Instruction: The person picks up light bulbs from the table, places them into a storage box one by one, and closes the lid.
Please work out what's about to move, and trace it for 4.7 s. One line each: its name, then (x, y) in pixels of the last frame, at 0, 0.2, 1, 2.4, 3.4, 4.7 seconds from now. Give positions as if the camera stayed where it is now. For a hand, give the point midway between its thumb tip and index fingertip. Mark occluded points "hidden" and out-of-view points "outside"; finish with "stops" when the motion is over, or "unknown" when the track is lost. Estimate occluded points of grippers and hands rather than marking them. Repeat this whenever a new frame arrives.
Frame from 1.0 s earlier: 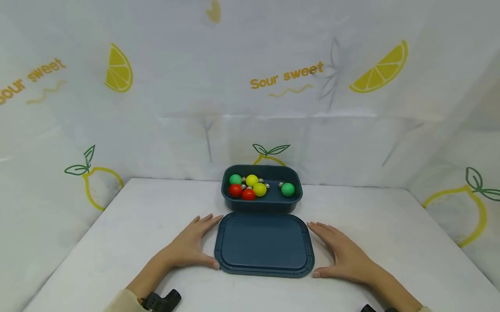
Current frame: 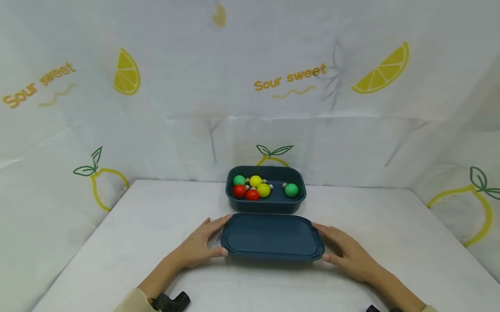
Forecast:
dark blue box lid: (272, 237) (273, 230) (274, 207) (268, 159) (266, 177) (265, 187)
left hand: (238, 234) (238, 224) (223, 196) (235, 159) (240, 169) (243, 182)
right hand: (323, 240) (324, 232) (328, 203) (316, 157) (302, 169) (297, 183)

